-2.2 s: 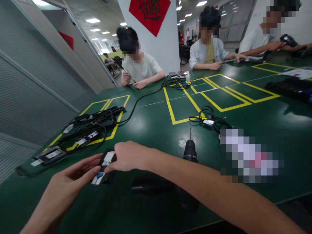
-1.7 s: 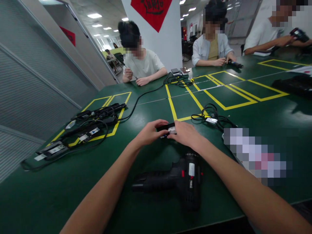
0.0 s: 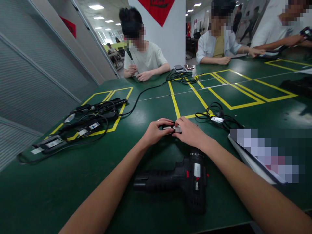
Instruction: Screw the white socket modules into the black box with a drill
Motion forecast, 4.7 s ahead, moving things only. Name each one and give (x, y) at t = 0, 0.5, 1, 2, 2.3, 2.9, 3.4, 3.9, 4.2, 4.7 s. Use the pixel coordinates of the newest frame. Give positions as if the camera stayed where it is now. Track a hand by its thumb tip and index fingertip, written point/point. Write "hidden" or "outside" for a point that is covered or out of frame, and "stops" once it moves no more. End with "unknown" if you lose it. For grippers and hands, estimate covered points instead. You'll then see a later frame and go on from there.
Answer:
black cordless drill: (184, 180) (184, 180) (188, 180) (128, 191) (108, 195) (117, 190) stops
left hand: (172, 130)/(174, 125) (173, 129)/(175, 123) (174, 179)/(186, 157) unknown
right hand: (173, 135)/(176, 127) (174, 135)/(176, 127) (180, 119)/(180, 121) (197, 109)/(191, 111) (187, 117)/(182, 117) (182, 122)/(178, 120) (183, 123)/(180, 123) (183, 123)/(179, 124) (183, 123)/(178, 124) (181, 124)/(177, 125)

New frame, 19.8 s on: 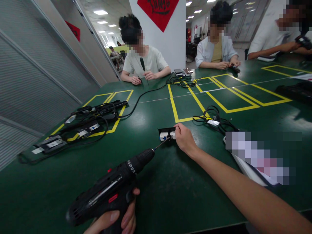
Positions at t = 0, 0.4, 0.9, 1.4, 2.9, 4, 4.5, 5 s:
black cordless drill: (113, 195) (115, 194) (118, 194) (118, 194) (118, 192) (118, 192) hidden hidden
left hand: (120, 209)/(136, 189) (123, 208)/(136, 194) (124, 208)/(137, 197) (124, 207)/(137, 198) (125, 205)/(138, 194) (125, 205)/(137, 194) unknown

